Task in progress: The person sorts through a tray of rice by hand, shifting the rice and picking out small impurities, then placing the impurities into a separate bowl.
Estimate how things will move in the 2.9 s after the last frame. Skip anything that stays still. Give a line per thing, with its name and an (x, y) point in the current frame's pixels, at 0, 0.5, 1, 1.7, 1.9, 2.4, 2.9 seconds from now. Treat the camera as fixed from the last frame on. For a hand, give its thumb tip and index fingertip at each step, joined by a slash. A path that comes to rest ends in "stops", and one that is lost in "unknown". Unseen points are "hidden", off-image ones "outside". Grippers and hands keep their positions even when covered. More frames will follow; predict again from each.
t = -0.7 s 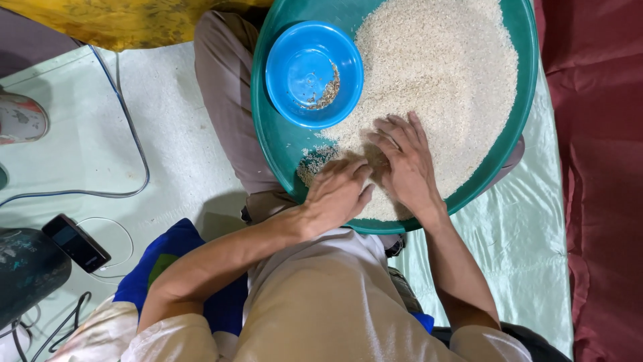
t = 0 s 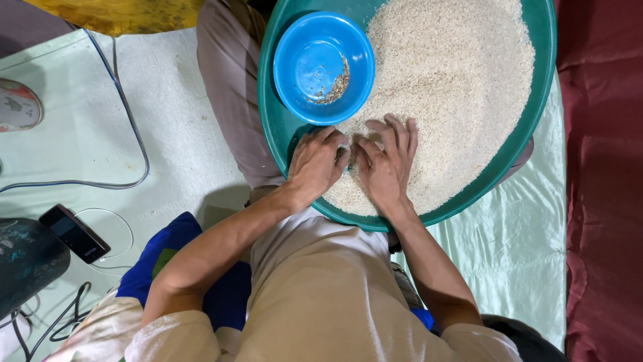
left hand: (346, 152)/(345, 145) (349, 151)/(348, 143) (365, 159)/(372, 152) (377, 170)/(385, 156) (376, 168)/(385, 154) (359, 155)/(358, 136) (350, 146)/(352, 147)
right hand: (352, 143)/(356, 145) (356, 142)/(357, 143) (375, 159)/(377, 153) (385, 168)/(383, 162) (385, 167)/(383, 162) (368, 137)/(370, 136) (384, 121)/(382, 117)

